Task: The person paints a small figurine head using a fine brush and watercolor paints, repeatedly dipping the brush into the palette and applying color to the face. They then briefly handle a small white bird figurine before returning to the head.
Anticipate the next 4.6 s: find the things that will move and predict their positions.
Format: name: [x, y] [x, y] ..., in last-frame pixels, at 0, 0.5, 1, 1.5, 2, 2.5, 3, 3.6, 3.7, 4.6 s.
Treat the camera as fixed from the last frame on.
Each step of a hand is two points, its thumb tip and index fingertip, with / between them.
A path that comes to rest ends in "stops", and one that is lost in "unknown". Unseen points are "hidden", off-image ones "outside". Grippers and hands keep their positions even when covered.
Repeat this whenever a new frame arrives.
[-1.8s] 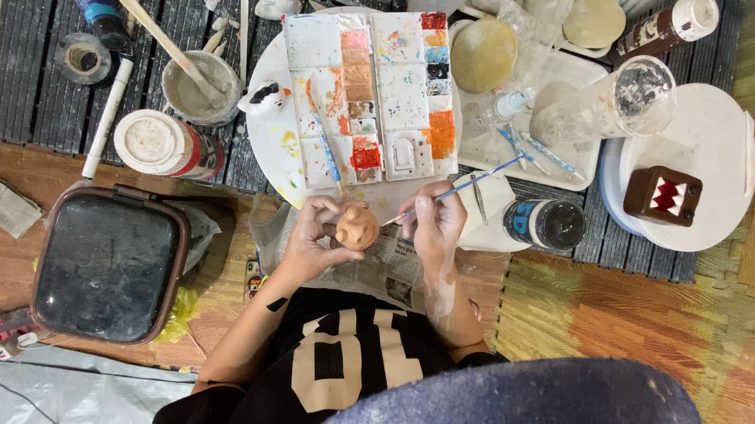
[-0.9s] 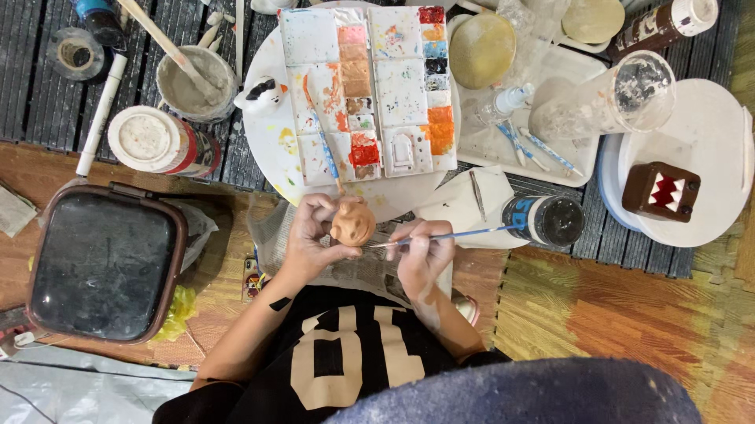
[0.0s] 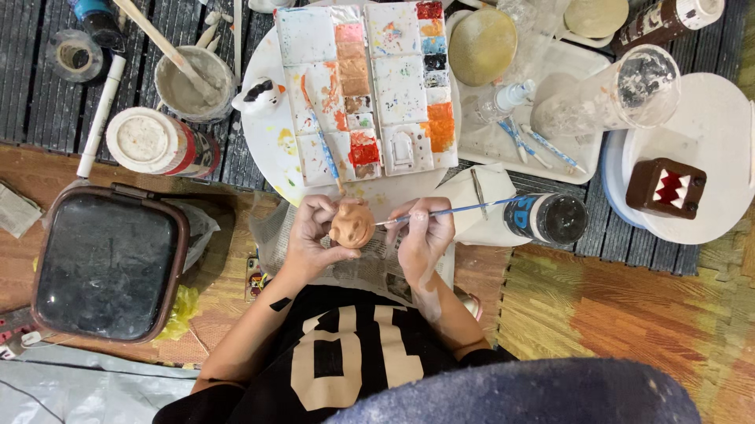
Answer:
fine blue paintbrush: [451, 210] [443, 207] [443, 205] [450, 245] [439, 253] [444, 244] [470, 211] [454, 210] [457, 207] [452, 199]
right hand: [420, 209]/[416, 208] [413, 209]/[408, 211] [417, 205]/[412, 206] [417, 241]/[417, 236] [399, 245]/[402, 235] [404, 235]/[405, 232] [435, 204]/[433, 204] [418, 212]/[416, 210] [423, 211]/[420, 207] [420, 201]/[416, 200]

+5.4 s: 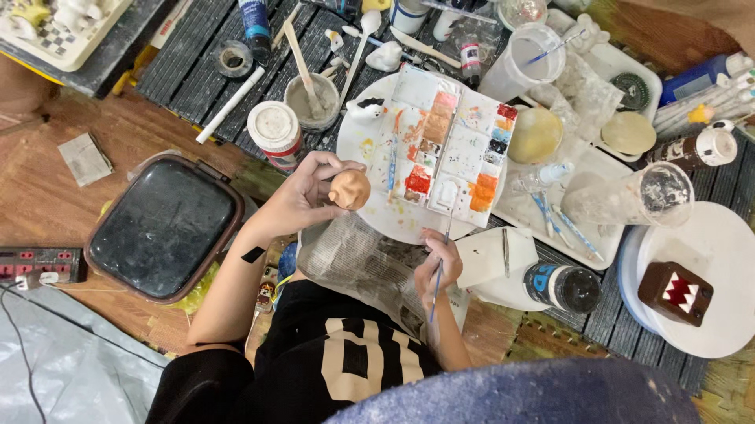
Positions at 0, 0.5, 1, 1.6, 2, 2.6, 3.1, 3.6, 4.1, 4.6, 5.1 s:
tan clay figurine head: [349, 188] [334, 185] [343, 187] [387, 179] [408, 190] [410, 194] [410, 195] [410, 189] [432, 177] [486, 161] [524, 160]
fine blue paintbrush: [440, 269] [427, 260] [428, 258] [480, 260] [489, 264] [484, 249] [490, 249] [531, 265] [509, 257] [572, 319] [553, 250]
left hand: [346, 212]/[342, 166] [344, 212]/[310, 163] [360, 211]/[326, 167] [388, 205]/[370, 150] [412, 221]/[390, 159] [413, 226]/[394, 163] [413, 227]/[395, 163] [409, 217]/[397, 163] [422, 200]/[444, 151] [462, 187]/[497, 139] [502, 172]/[541, 142]
right hand: [436, 246]/[433, 239] [423, 234]/[419, 231] [425, 233]/[424, 221] [477, 231]/[478, 213] [471, 255]/[463, 243] [462, 235]/[467, 229] [469, 235]/[471, 228] [518, 244]/[519, 234] [505, 233]/[506, 218] [573, 290]/[569, 276] [538, 177]/[578, 174]

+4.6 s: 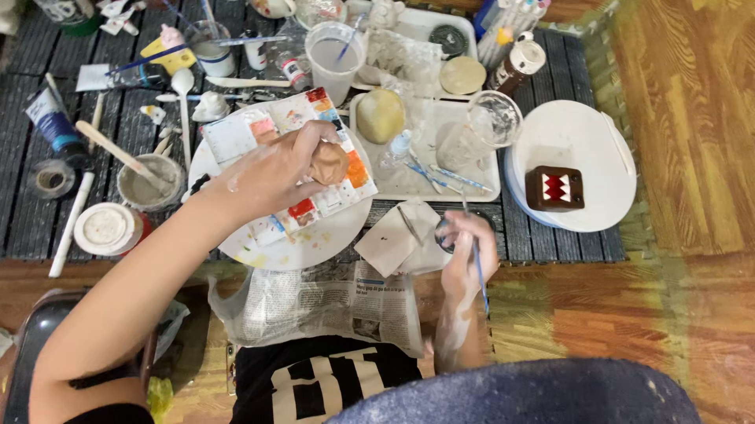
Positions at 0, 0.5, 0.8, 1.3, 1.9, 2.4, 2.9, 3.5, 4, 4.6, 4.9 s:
tan clay figurine head: [329, 163] [362, 146] [365, 141] [403, 134] hidden hidden [386, 175] stops
fine blue paintbrush: [477, 257] [434, 208] [411, 181] [520, 185] [577, 174] [494, 109] [449, 101] [461, 87] [244, 37] [203, 20] [237, 46]
small clear spray bottle: [396, 150] [396, 150] [395, 163] [475, 158] [510, 156] [463, 106] hidden hidden [431, 117] stops
left hand: [323, 193]/[324, 141] [357, 164]/[365, 127] [361, 161]/[371, 121] [396, 143]/[410, 109] [404, 165]/[418, 147] [393, 175]/[413, 147] [338, 182]/[334, 135] [255, 249]/[230, 227] [274, 257]/[246, 237] [274, 255]/[246, 240] [257, 254]/[232, 241]
right hand: [466, 232]/[457, 223] [399, 153]/[425, 136] [398, 160]/[419, 160] [494, 153]/[528, 165] [543, 146]/[580, 159] [472, 91]/[503, 85] [455, 89]/[452, 79] [446, 49]/[435, 51] [226, 31]/[228, 27] [192, 41]/[194, 30] [218, 56]/[209, 11]

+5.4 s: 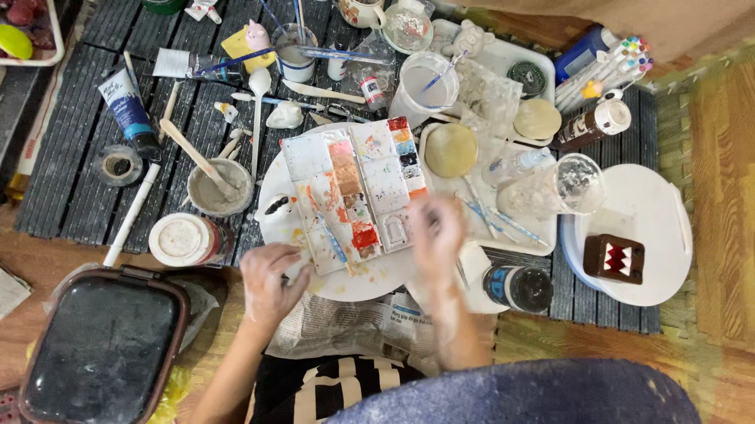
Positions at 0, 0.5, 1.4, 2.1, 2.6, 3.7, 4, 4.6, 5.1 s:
white bird figurine with black crest: [276, 208] [276, 208] [359, 277] [412, 279] [415, 293] [412, 299] [410, 301] [416, 286] [434, 283]
left hand: [311, 263]/[295, 255] [291, 227]/[246, 190] [366, 304]/[323, 250] [388, 311]/[373, 291] [400, 317]/[378, 278] [396, 318]/[385, 302] [390, 315]/[387, 302] [380, 318]/[372, 309] [396, 319]/[397, 310]
right hand: [416, 209]/[416, 211] [376, 273]/[380, 264] [375, 294]/[375, 258] [415, 276]/[394, 271] [429, 283]/[397, 284] [426, 298]/[397, 284] [423, 303]/[395, 287] [423, 282]/[404, 274] [445, 281]/[422, 275]

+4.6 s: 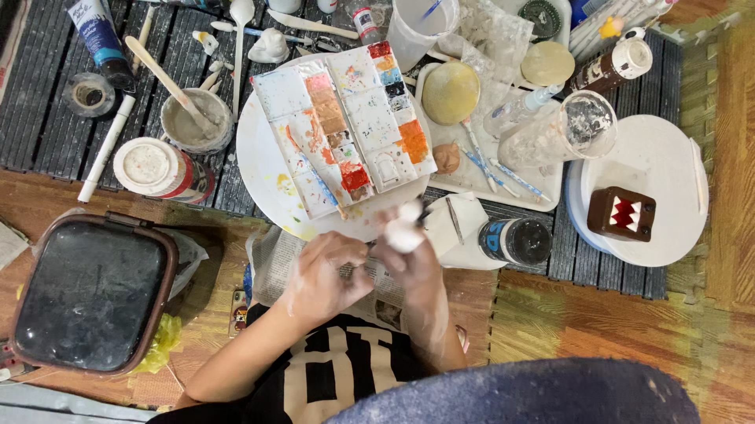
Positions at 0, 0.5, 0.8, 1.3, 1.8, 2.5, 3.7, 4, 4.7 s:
white bird figurine with black crest: [405, 230] [424, 225] [420, 229] [414, 236] [408, 240] [387, 235] [387, 242] [390, 239] [390, 247]
left hand: [366, 261]/[355, 251] [382, 262]/[381, 251] [397, 253]/[392, 243] [385, 260]/[388, 251] [389, 266]/[381, 252] [370, 261]/[363, 250] [365, 260]/[362, 249] [375, 271]/[368, 248] [378, 271]/[367, 262]
right hand: [413, 226]/[394, 218] [437, 225]/[412, 219] [433, 226]/[407, 224] [429, 236]/[399, 233] [408, 239]/[390, 235] [403, 230]/[371, 235] [411, 242]/[376, 234] [407, 244]/[378, 229] [402, 257]/[382, 232]

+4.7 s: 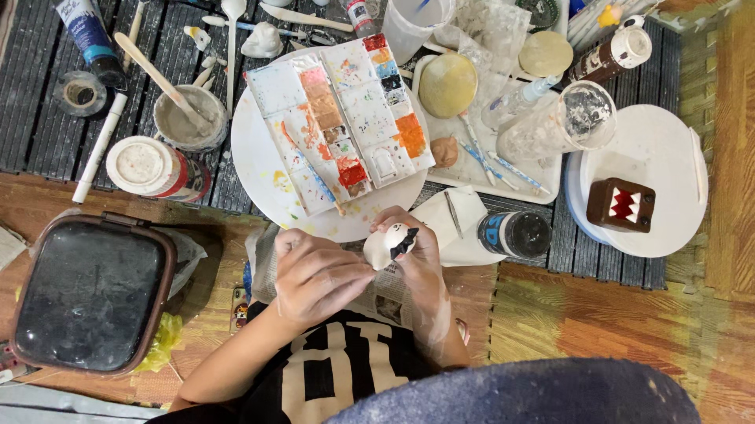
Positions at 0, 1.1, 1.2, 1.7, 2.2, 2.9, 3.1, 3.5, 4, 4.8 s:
white bird figurine with black crest: [389, 245] [390, 241] [389, 241] [381, 233] [383, 234] [382, 241] [381, 241] [380, 234] [370, 220] [367, 222]
left hand: [377, 271]/[365, 263] [371, 262]/[360, 243] [372, 263]/[363, 241] [365, 255]/[350, 228] [366, 254]/[356, 234] [366, 260]/[356, 238] [365, 259]/[356, 241] [370, 258]/[360, 228] [364, 246]/[355, 208] [348, 233]/[355, 210]
right hand: [401, 256]/[380, 230] [385, 252]/[389, 223] [382, 249]/[388, 223] [378, 241]/[389, 214] [378, 244]/[385, 217] [374, 249]/[386, 221] [373, 248]/[386, 222] [377, 243]/[386, 216] [374, 242]/[380, 206] [367, 246]/[379, 214]

